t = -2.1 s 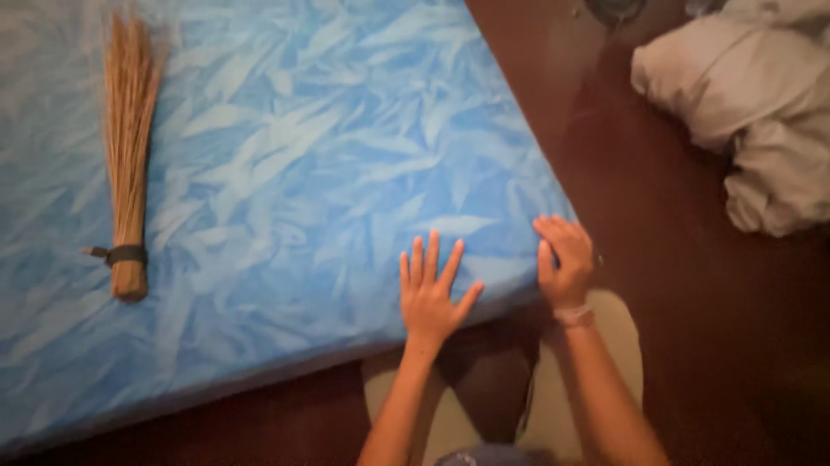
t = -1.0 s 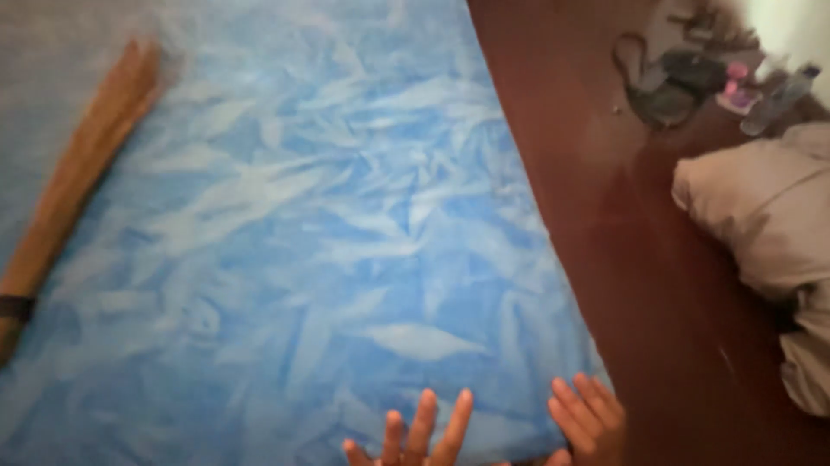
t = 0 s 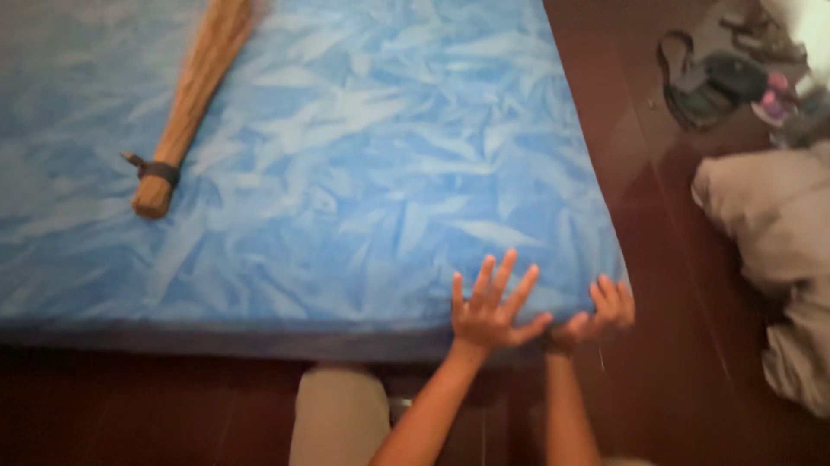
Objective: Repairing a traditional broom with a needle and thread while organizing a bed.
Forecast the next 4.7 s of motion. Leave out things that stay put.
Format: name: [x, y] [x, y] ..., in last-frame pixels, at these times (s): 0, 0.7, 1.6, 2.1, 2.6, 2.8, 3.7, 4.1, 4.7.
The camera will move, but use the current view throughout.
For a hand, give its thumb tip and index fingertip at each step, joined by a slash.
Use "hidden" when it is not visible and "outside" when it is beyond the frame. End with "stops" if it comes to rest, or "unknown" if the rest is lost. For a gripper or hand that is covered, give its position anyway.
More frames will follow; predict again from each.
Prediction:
stick broom with dark band: [195, 91] [195, 91] [202, 91] [205, 94] [257, 204] [338, 195] [609, 260] [518, 247] [415, 193]
mattress with blue patterned sheet: [285, 142] [253, 141] stops
left hand: [550, 306]/[532, 263] [540, 289]/[527, 280] [178, 198]/[137, 199] [185, 196]/[158, 204] [282, 344]/[259, 348] [338, 373]/[297, 351] [371, 378]/[374, 345] [377, 373]/[372, 336] [411, 352]/[381, 307]
right hand: [575, 302]/[593, 286] [609, 240]/[606, 249] [560, 272]/[559, 272] [262, 240]/[255, 241] [266, 252]/[257, 263] [343, 260]/[328, 264] [534, 297]/[513, 299] [511, 320]/[487, 317] [476, 247]/[476, 230]

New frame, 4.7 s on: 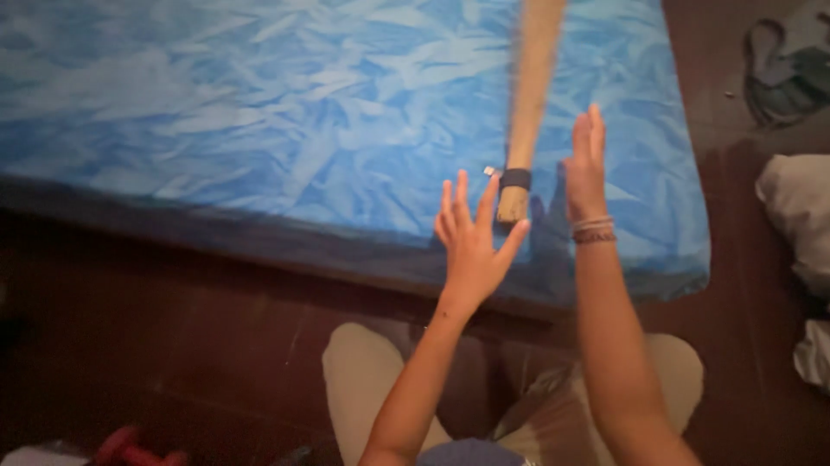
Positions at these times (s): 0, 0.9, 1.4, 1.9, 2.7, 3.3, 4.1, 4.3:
left hand: [525, 225]/[497, 180] [530, 235]/[496, 172] [535, 237]/[502, 179] [532, 257]/[514, 208] unknown
right hand: [590, 127]/[586, 113] [532, 200]/[526, 182] [519, 219]/[527, 200] [523, 201]/[528, 182] outside outside outside outside

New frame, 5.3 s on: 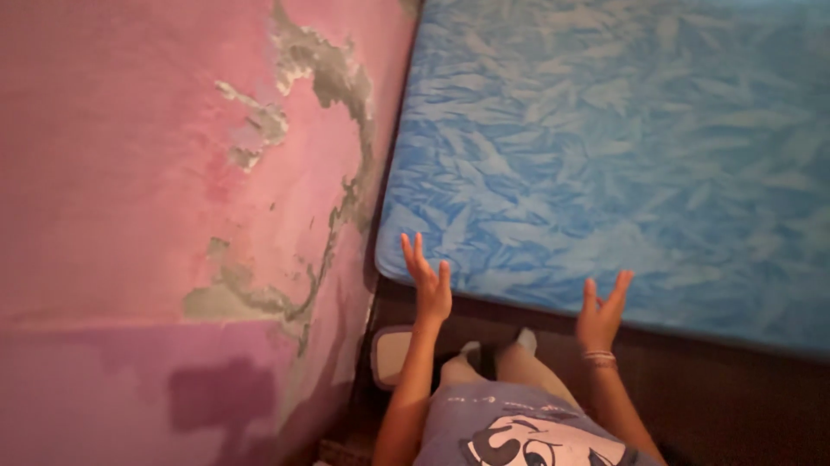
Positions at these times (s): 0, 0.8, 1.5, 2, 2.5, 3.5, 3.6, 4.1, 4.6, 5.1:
mattress with blue patterned sheet: [622, 149] [622, 149] [622, 149] [622, 149] [622, 149] [585, 126] [577, 145] [560, 184] [547, 186] [534, 209]
left hand: [448, 263]/[416, 236] [453, 262]/[436, 235] [429, 227]/[425, 207] [435, 205]/[430, 189] [449, 211]/[448, 196] [436, 208]/[439, 192] [433, 207]/[438, 191] [441, 217]/[436, 201] [444, 204]/[439, 187] [446, 214]/[443, 195]
right hand: [587, 281]/[626, 268] [503, 288]/[522, 266] [503, 257]/[519, 241] [494, 241]/[507, 225] [467, 243]/[490, 225] [477, 234]/[485, 222] [459, 227]/[474, 215] [462, 240]/[475, 230] [462, 231]/[479, 217] [465, 234]/[480, 221]

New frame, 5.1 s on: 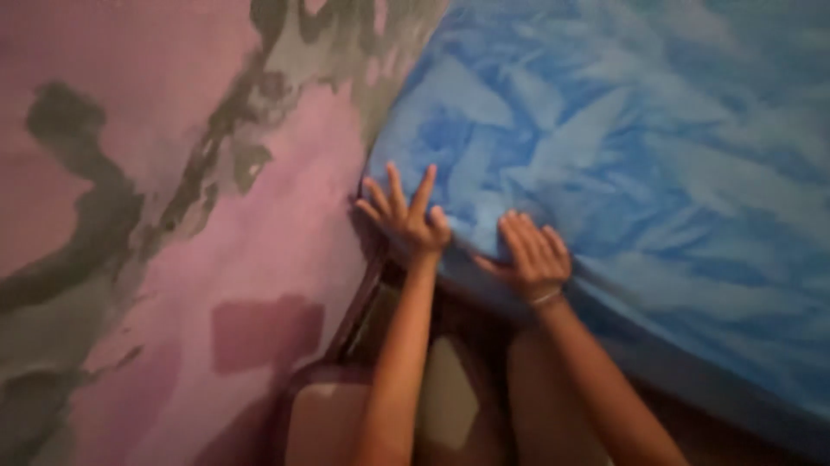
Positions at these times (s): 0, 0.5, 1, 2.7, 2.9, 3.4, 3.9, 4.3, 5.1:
mattress with blue patterned sheet: [629, 168] outside hidden hidden hidden hidden hidden hidden hidden
left hand: [438, 198]/[431, 161] [461, 193]/[466, 160] [632, 187]/[645, 144] [679, 311]/[648, 246] outside/[805, 189] unknown
right hand: [475, 241]/[506, 211] [556, 299]/[557, 268] [736, 252]/[785, 200] [689, 369]/[662, 330] [774, 332]/[699, 306] unknown

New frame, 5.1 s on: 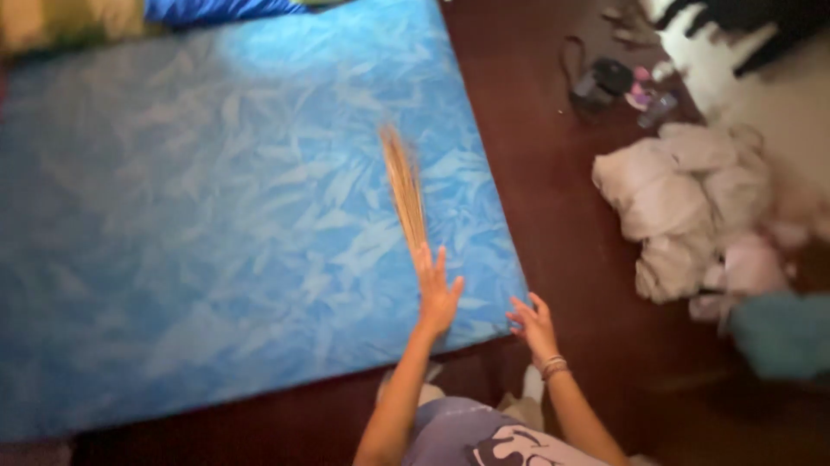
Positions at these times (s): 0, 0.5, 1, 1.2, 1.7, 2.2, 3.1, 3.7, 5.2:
stick broom with dark band: [410, 210] [410, 210] [410, 210] [410, 210] [410, 210] [410, 210] [410, 210] [410, 210] [438, 225]
mattress with blue patterned sheet: [246, 201] [246, 201] [246, 201] [246, 201] [246, 201] [246, 201] [367, 275] [405, 287] [334, 167]
left hand: [463, 279]/[439, 248] [463, 306]/[424, 292] [459, 311]/[446, 297] [458, 310]/[448, 292] [466, 304]/[455, 286] [460, 296]/[448, 283] [449, 310]/[444, 299] [454, 292]/[445, 279] [468, 297]/[455, 294]
right hand: [521, 308]/[530, 295] [527, 271]/[528, 260] [487, 309]/[483, 294] [470, 309]/[471, 283] [471, 299]/[475, 278] [475, 296]/[475, 284] unknown

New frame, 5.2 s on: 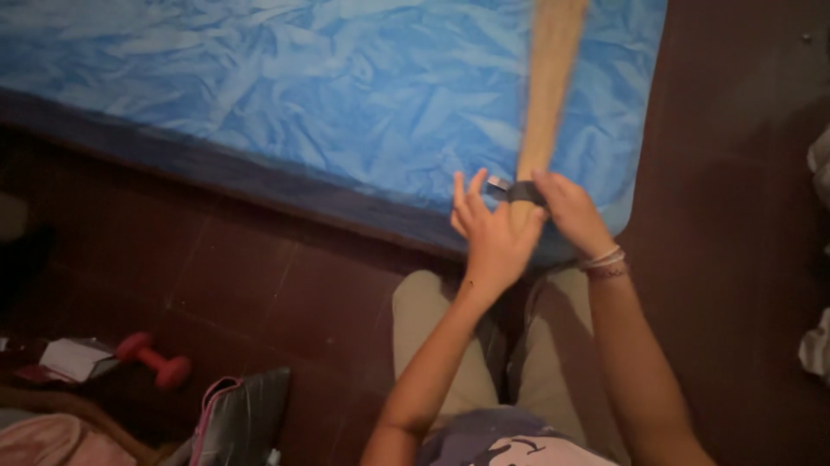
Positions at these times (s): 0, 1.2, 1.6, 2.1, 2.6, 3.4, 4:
stick broom with dark band: [547, 84] hidden outside [61, 59] outside outside outside
left hand: [539, 213]/[513, 200] [509, 191]/[493, 137] [518, 261]/[490, 236] [374, 257]/[451, 244] [535, 95]/[639, 105] outside/[819, 59] outside

